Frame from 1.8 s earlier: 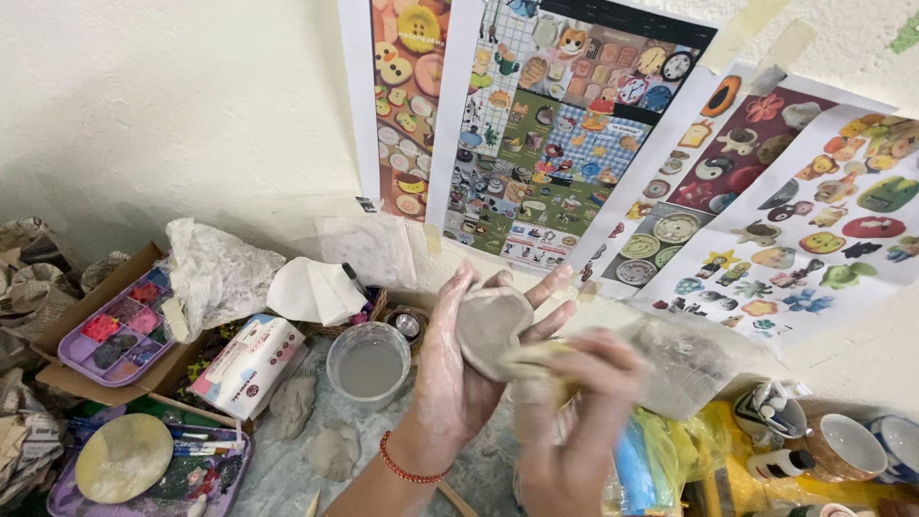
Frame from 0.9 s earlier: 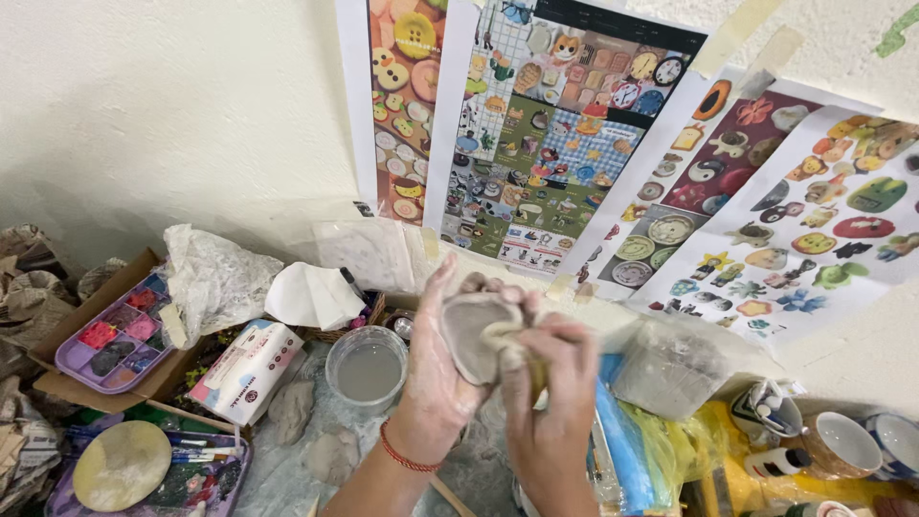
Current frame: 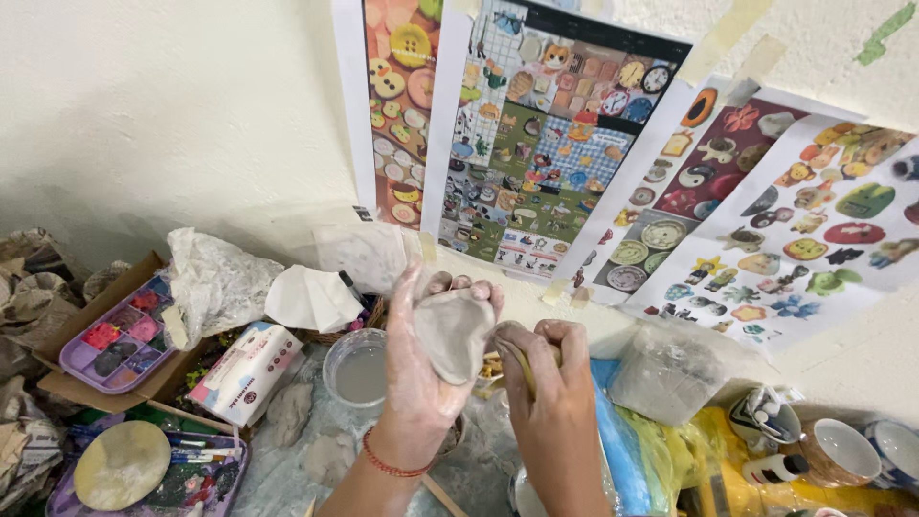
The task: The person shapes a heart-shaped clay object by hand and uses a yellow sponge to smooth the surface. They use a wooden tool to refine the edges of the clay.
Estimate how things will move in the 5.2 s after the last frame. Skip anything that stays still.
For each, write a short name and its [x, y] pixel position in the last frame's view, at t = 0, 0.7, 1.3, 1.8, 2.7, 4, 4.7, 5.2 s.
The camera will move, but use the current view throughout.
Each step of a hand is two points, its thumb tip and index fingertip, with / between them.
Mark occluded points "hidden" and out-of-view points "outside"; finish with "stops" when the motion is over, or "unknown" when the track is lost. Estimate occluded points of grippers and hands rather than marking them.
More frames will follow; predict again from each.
heart-shaped clay dish: [454, 335] [456, 331] [457, 335] [496, 350] [549, 384] [518, 349] [502, 338] [505, 334]
round yellow sponge: [520, 365] [522, 378] [519, 384] [518, 391] [586, 399] [560, 370] [571, 374] [544, 395]
left hand: [409, 262]/[440, 289] [420, 256]/[450, 279] [418, 259]/[441, 290] [484, 314]/[479, 322] [587, 405]/[600, 321] [502, 383]/[513, 301] [530, 356]/[510, 278] [533, 369]/[524, 287]
right hand: [505, 362]/[509, 333] [505, 365]/[509, 343] [498, 372]/[505, 351] [525, 353]/[517, 344] [598, 358]/[589, 338] [541, 373]/[575, 341] [551, 380]/[551, 367] [534, 422]/[517, 395]

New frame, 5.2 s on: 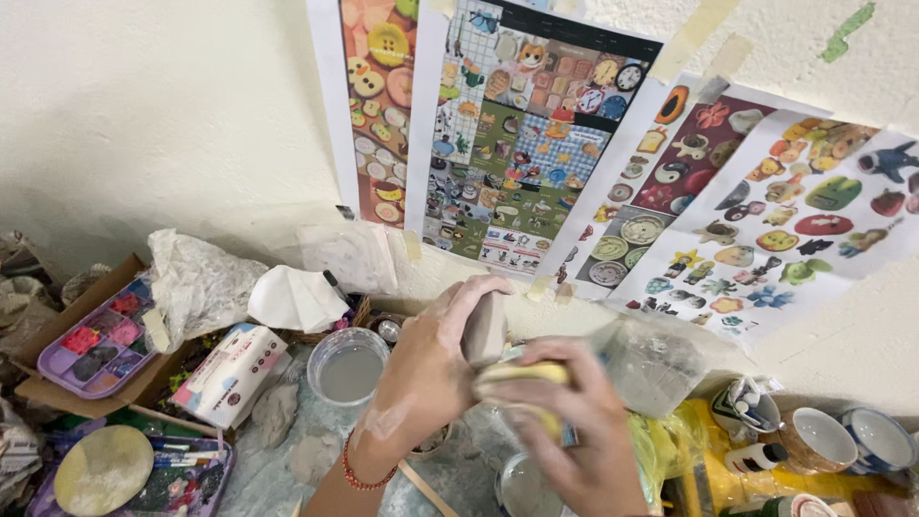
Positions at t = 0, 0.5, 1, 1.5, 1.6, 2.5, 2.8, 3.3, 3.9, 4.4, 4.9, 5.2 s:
heart-shaped clay dish: [485, 330] [484, 357] [491, 343] [454, 330] [450, 326] [454, 334] [444, 398] outside [384, 516] stops
round yellow sponge: [526, 391] [544, 364] [570, 359] [497, 381] [496, 378] [536, 412] outside outside stops
flat-tipped wooden sculpting tool: [428, 490] [428, 490] [428, 490] [428, 490] [428, 490] [428, 490] [412, 516] outside outside [388, 511] [392, 488] [392, 516]
left hand: [514, 364]/[504, 283] [517, 422]/[503, 306] [533, 400]/[509, 254] [410, 299]/[460, 247] [416, 302]/[474, 266] [424, 299]/[471, 271] [413, 366]/[447, 351] [351, 504]/[382, 486] [348, 504]/[376, 490] [351, 505]/[379, 493] stops
right hand: [516, 417]/[498, 390] [521, 372]/[524, 342] [548, 358]/[550, 336] [475, 383]/[479, 361] [462, 387]/[469, 365] [509, 391]/[520, 380] outside outside/[423, 492] outside outside outside/[421, 516] outside

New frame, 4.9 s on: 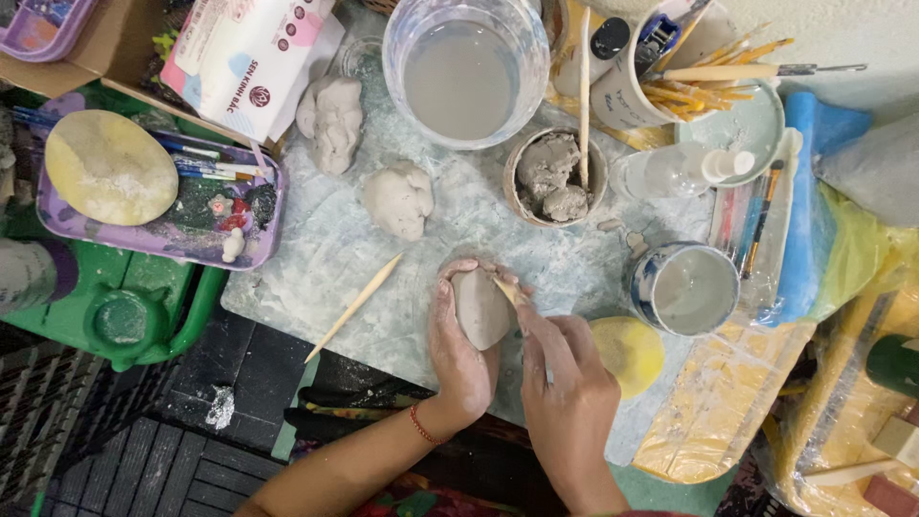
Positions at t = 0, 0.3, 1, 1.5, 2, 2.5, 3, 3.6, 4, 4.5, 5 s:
heart-shaped clay dish: [481, 307] [485, 307] [482, 305] [487, 309] [493, 311] [488, 314] [491, 311] [492, 312] [492, 314] [495, 318] [496, 325]
flat-tipped wooden sculpting tool: [520, 306] [511, 336] [525, 313] [535, 320] [513, 354] [533, 331] [515, 366] [508, 368] [531, 358] [526, 361] [548, 356]
right hand: [532, 340]/[527, 312] [525, 367]/[521, 343] [537, 348]/[535, 327] [545, 356]/[546, 337] [524, 383]/[521, 361] [545, 368]/[541, 344] [532, 397]/[527, 367] [519, 403]/[514, 373] [542, 397]/[541, 371] [535, 401]/[533, 372] [555, 398]/[554, 372]

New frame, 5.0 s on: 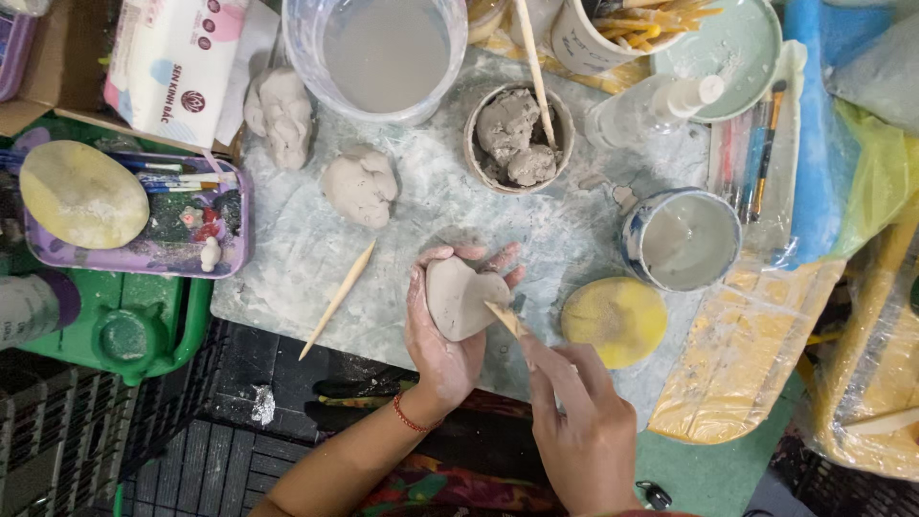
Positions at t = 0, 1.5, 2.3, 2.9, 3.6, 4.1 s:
heart-shaped clay dish: [465, 297] [465, 332] [466, 338] [489, 336] [474, 338] [474, 338]
flat-tipped wooden sculpting tool: [514, 325] [509, 305] [549, 301] [536, 308] [580, 300] hidden
left hand: [414, 272]/[452, 254] [423, 294]/[466, 287] [499, 342]/[471, 278] [526, 331]/[517, 260] [474, 283]/[503, 231] [507, 311]/[521, 229]
right hand: [535, 365]/[529, 340] [533, 346]/[527, 313] [558, 325]/[564, 290] [549, 334]/[552, 303] [589, 338]/[597, 298] [529, 314]/[531, 264]

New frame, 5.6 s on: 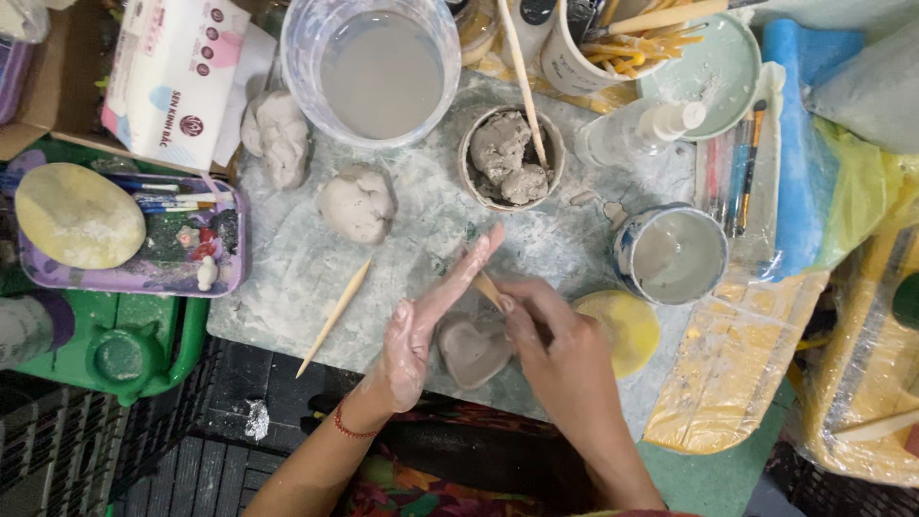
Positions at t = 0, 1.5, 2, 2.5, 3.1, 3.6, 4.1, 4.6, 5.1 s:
round yellow sponge: [616, 332] [616, 332] [616, 332] [616, 332] [616, 332] [608, 380] [600, 398] [615, 412] [666, 495]
flat-tipped wooden sculpting tool: [492, 294] [513, 246] [523, 212] [543, 220] [531, 302] stops
left hand: [404, 300]/[485, 238] [477, 152]/[509, 92] [405, 170]/[495, 122] [533, 232]/[551, 208] [543, 286]/[579, 254] [600, 394]/[632, 365] [618, 407]/[623, 380] [614, 398]/[639, 351] [582, 451]/[701, 373]
right hand: [511, 309]/[505, 288] [535, 293]/[537, 257] [533, 246]/[524, 206] [561, 277]/[558, 221] [613, 363]/[650, 335] [631, 394]/[639, 363] [626, 405]/[648, 403] [643, 405]/[656, 401] [690, 499]/[772, 418]

